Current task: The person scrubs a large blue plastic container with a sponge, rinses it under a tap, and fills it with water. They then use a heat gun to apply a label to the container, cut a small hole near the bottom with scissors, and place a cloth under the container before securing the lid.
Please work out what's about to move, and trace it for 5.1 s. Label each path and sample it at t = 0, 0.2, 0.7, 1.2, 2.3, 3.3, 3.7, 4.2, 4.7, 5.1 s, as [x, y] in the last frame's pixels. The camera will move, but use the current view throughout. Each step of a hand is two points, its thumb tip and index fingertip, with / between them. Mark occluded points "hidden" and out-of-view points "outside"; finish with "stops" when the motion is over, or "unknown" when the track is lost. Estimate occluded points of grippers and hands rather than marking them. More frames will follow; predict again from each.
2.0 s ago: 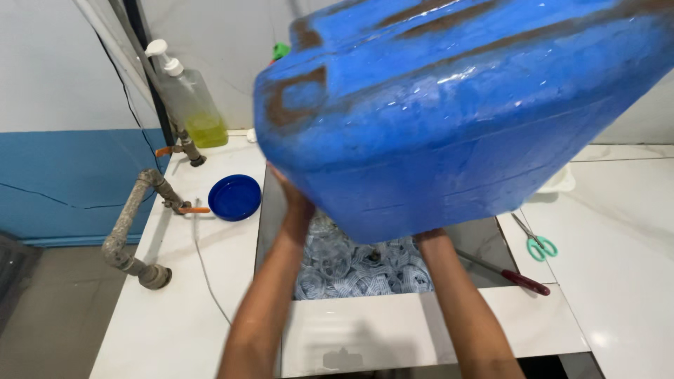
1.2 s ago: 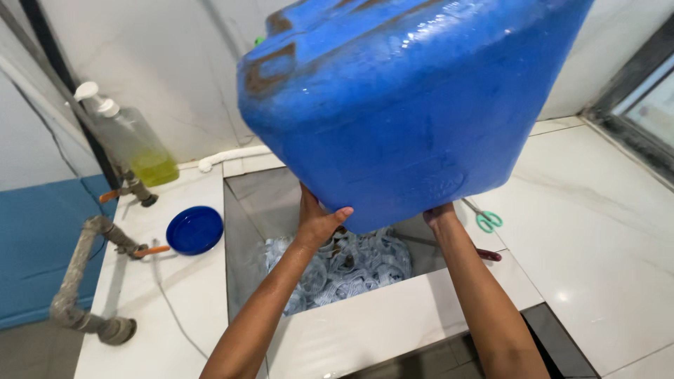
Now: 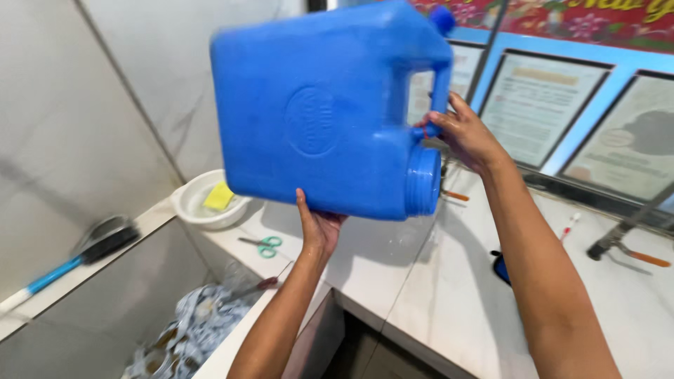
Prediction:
large blue plastic water container: [326, 114] [378, 131] [428, 161] [423, 174] stops
round dark blue lid: hidden hidden hidden hidden outside outside [11, 326] [52, 361] [71, 373] [360, 288]
left hand: [294, 191]/[316, 185] [336, 198]/[373, 198] [388, 213]/[440, 238] [354, 229]/[368, 238] outside outside outside outside [85, 372]/[70, 366] [367, 312]/[356, 303]
right hand: [428, 115]/[427, 95] [430, 92]/[422, 73] [480, 89]/[460, 98] [468, 171]/[457, 167] [46, 316]/[45, 317] [21, 319]/outside [43, 340]/[22, 335] [66, 324]/[71, 324] [267, 301]/[264, 291] [431, 261]/[433, 259]

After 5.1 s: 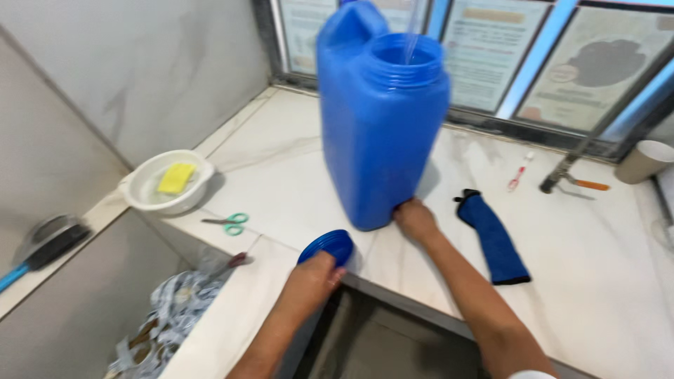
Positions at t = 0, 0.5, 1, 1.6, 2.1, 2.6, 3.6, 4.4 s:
round dark blue lid: [326, 249] [422, 238] [464, 243] stops
red and black heat gun: hidden hidden outside outside outside outside [535, 212] [518, 222]
small printed plastic shrink seal: hidden hidden hidden hidden outside [532, 196] [421, 205] [405, 207]
left hand: [337, 271]/[326, 264] [428, 269]/[422, 261] [573, 228]/[566, 230] outside outside [509, 197]/[501, 199] [415, 217]/[411, 210] [410, 223]/[410, 217]
right hand: [398, 215]/[400, 213] [432, 201]/[435, 194] outside outside outside outside [533, 241]/[517, 229] [516, 253]/[506, 246]

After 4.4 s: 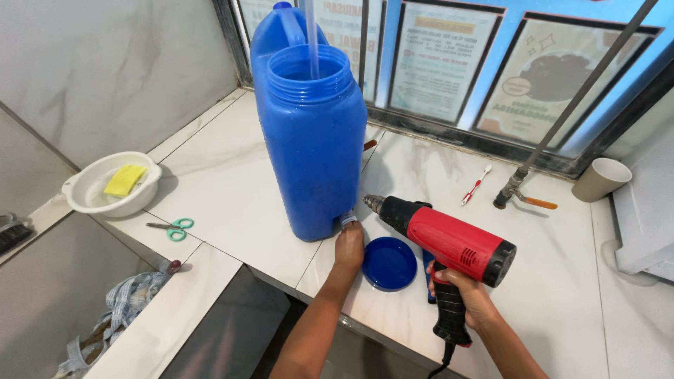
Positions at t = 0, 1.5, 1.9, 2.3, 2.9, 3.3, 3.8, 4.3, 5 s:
red and black heat gun: [451, 240] [428, 239] [427, 243] [463, 228] outside outside outside outside outside
small printed plastic shrink seal: hidden hidden hidden hidden hidden hidden hidden outside [537, 196]
left hand: [356, 234]/[357, 228] [334, 223]/[342, 217] [334, 226]/[337, 219] [324, 226]/[344, 218] [527, 213]/[536, 207] [642, 247]/[655, 248] outside outside [534, 195]/[535, 188]
right hand: [437, 275]/[431, 266] [415, 267]/[414, 268] [415, 271]/[412, 272] [461, 260]/[452, 258] outside outside outside outside outside

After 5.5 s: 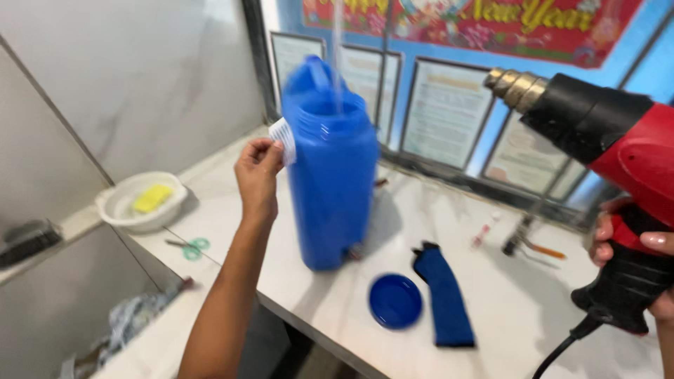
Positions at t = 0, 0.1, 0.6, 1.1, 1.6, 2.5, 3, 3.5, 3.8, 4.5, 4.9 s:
red and black heat gun: [627, 142] [561, 111] outside outside outside outside outside outside outside stops
small printed plastic shrink seal: [282, 140] [265, 121] [276, 64] [304, 55] [315, 62] [317, 63] [319, 65] [314, 63] [309, 63] [307, 68] [312, 61]
left hand: [280, 144]/[277, 142] [259, 129]/[258, 128] [269, 53]/[270, 54] [302, 35]/[305, 36] [309, 54]/[314, 47] [313, 40]/[303, 46] [315, 50]/[309, 54] [297, 47]/[305, 54] [289, 51]/[298, 58] [282, 54]/[296, 60] [251, 55]/[258, 45]
right hand: [641, 242]/[616, 220] [564, 215]/[542, 195] [286, 40]/[298, 46] [282, 21]/[293, 31] [276, 14]/[288, 23] [264, 7]/[281, 11] [258, 6]/[277, 13] [264, 27]/[282, 24] [269, 32]/[287, 31] stops

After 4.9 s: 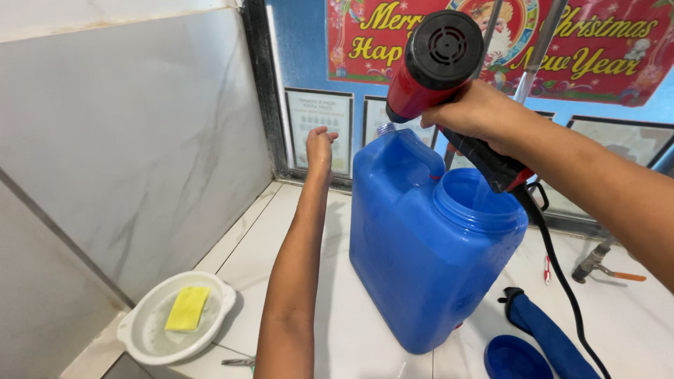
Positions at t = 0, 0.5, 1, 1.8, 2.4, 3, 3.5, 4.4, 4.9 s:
red and black heat gun: [427, 68] [486, 123] outside outside hidden hidden hidden hidden hidden
blue cloth with black trim: [548, 335] [548, 335] [548, 335] [570, 329] [551, 345] outside outside outside [516, 285]
left hand: [330, 131]/[328, 117] [269, 187]/[266, 169] [603, 299]/[610, 289] [556, 317]/[546, 310] [587, 367]/[535, 330] outside outside outside/[361, 359] outside/[478, 377]
right hand: [423, 124]/[428, 118] [501, 196]/[499, 194] outside outside [545, 336]/[530, 311] outside outside [404, 359]/[376, 370] [495, 302]/[521, 270]

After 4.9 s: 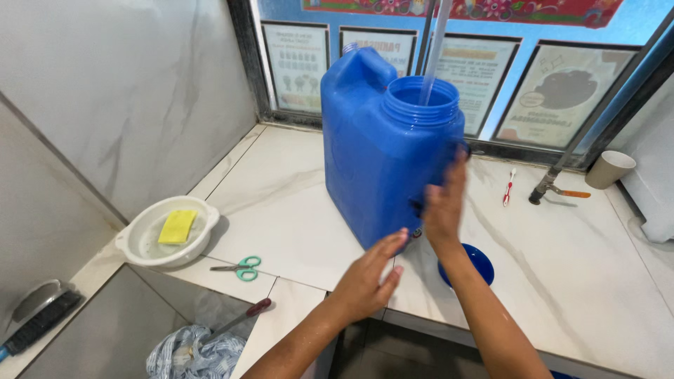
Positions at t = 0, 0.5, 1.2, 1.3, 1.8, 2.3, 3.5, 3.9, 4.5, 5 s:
blue cloth with black trim: [448, 174] [436, 158] [418, 96] [399, 77] [412, 104] [424, 129] [359, 84] [340, 106] [365, 179] [364, 218]
left hand: [399, 269]/[403, 236] [395, 204]/[364, 179] [405, 192]/[355, 180] [403, 194]/[353, 183] [398, 200]/[350, 187] [409, 189]/[362, 172] [371, 88]/[379, 86] [348, 112]/[352, 94] [387, 200]/[363, 170] [370, 228]/[353, 198]
right hand: [429, 188]/[454, 162] [426, 174]/[449, 150] [411, 87]/[394, 76] [394, 82]/[388, 67] [390, 129]/[371, 129] [433, 131]/[413, 135] [462, 152]/[459, 131] [462, 149]/[460, 128] [445, 169]/[466, 147] [416, 204]/[416, 200]

